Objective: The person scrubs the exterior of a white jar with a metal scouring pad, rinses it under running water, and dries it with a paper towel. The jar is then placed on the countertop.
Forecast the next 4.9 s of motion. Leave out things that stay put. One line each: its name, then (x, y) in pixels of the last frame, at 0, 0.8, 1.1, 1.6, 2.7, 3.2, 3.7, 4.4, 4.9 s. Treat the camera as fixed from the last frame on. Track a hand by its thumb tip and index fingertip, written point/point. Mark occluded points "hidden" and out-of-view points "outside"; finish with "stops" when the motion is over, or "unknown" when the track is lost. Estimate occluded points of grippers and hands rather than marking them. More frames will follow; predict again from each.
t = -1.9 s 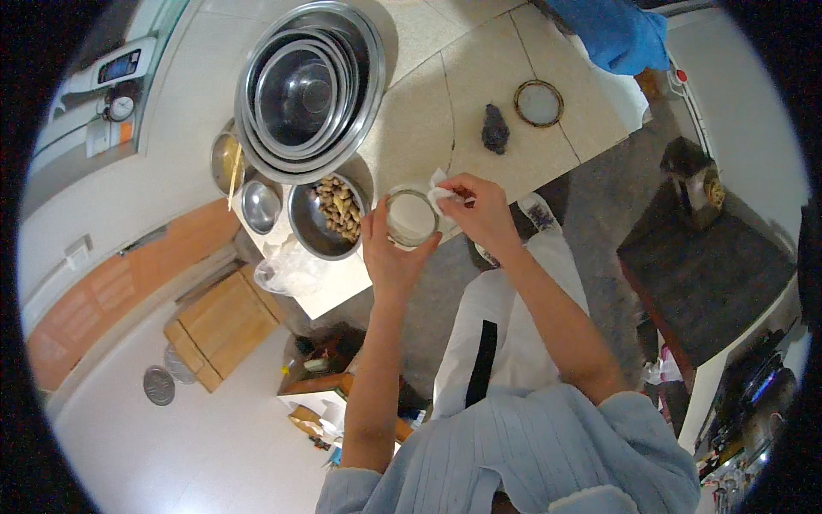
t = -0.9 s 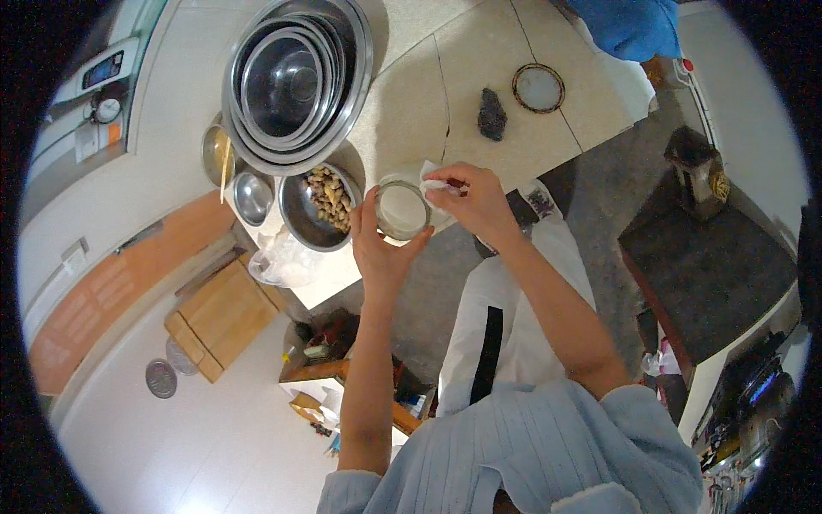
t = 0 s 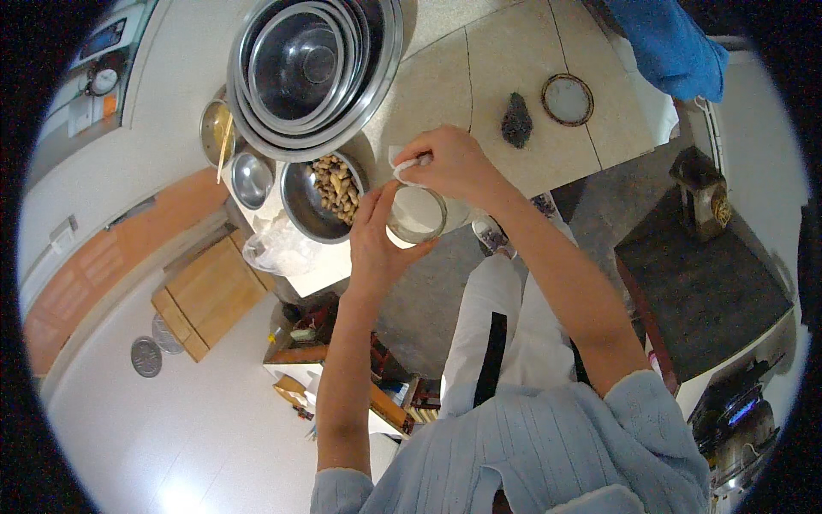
glass jar with white contents: (419, 209) (421, 188) (421, 195) (429, 187) (429, 189) (425, 193) (437, 189) (435, 188) (429, 195)
white paper towel: (402, 163) (450, 189) (430, 164) (475, 153) (464, 202) (418, 151) (489, 170) (471, 197) (451, 156)
left hand: (430, 239)/(398, 180) (439, 223)/(385, 180) (443, 223)/(386, 176) (431, 230)/(402, 167) (446, 223)/(394, 176) (446, 220)/(393, 175) (441, 229)/(409, 173) stops
right hand: (407, 173)/(400, 159) (447, 194)/(443, 180) (429, 172)/(424, 161) (476, 145)/(472, 134) (462, 194)/(459, 188) (431, 160)/(427, 155) (486, 166)/(478, 159) (460, 200)/(463, 187) (446, 173)/(448, 163)

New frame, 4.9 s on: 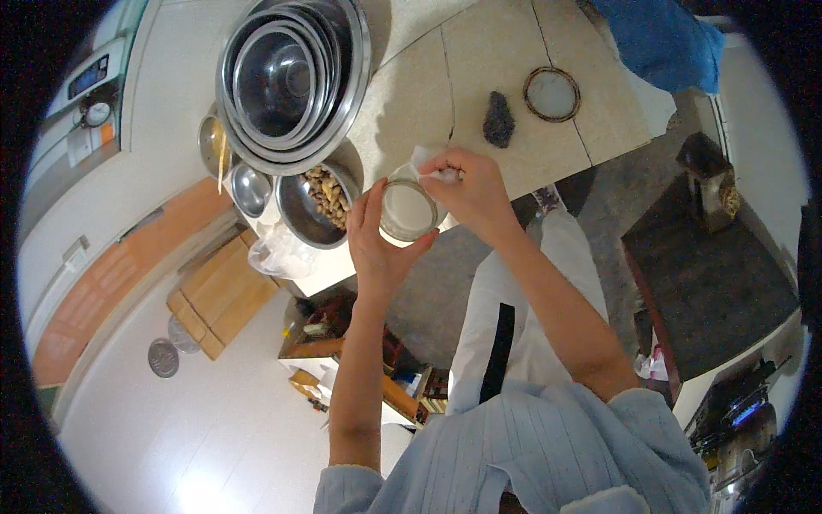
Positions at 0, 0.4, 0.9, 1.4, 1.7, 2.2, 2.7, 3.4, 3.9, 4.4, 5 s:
glass jar with white contents: (411, 203) (410, 203) (412, 203) (414, 197) (411, 201) (411, 200) (409, 205) (419, 192) stops
white paper towel: (430, 163) (428, 165) (420, 146) (456, 211) (443, 179) (457, 189) (423, 153) (477, 172) (443, 154) (451, 177) (427, 147)
left hand: (428, 234)/(383, 182) (427, 232)/(384, 181) (428, 234)/(384, 182) (419, 235)/(390, 179) (418, 234)/(392, 179) (420, 238)/(394, 180) (423, 237)/(378, 175) (442, 213)/(384, 180) (441, 215)/(392, 161) (444, 217)/(388, 171) (445, 209)/(387, 166)
right hand: (426, 181)/(428, 170) (429, 186)/(427, 175) (418, 161)/(408, 145) (436, 207)/(436, 201) (422, 186)/(426, 181) (431, 192)/(437, 188) (406, 164)/(406, 162) (478, 153)/(470, 147) (448, 176)/(449, 163) (451, 186)/(449, 174) (430, 157)/(429, 150)

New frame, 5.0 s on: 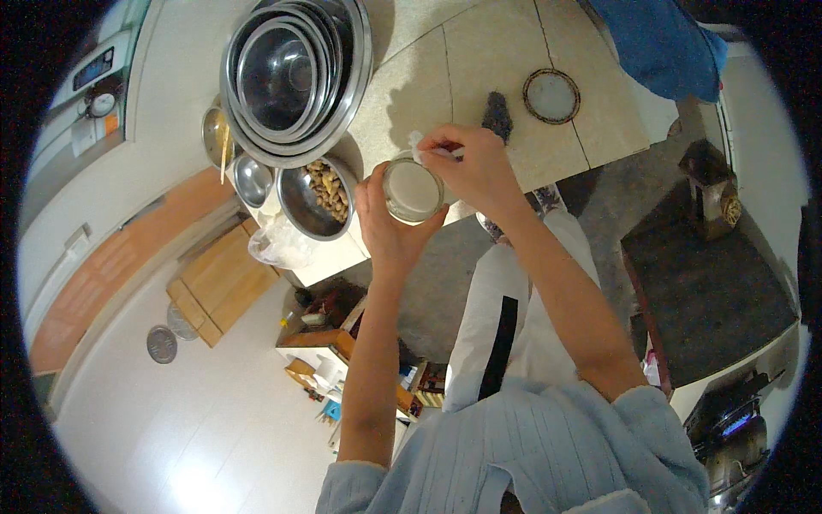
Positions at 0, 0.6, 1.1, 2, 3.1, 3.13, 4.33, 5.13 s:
white paper towel: (424, 146) (425, 147) (423, 151) (454, 210) (474, 205) (474, 207) hidden (453, 212)
left hand: (440, 208)/(385, 164) (439, 209)/(388, 164) (439, 210)/(391, 166) (447, 235)/(388, 188) stops
right hand: (426, 156)/(426, 149) (427, 152)/(428, 146) (433, 160)/(436, 150) (457, 206)/(450, 186) (452, 181)/(446, 176) (452, 183)/(447, 179) (435, 184)/(437, 179) (438, 185)/(441, 184)

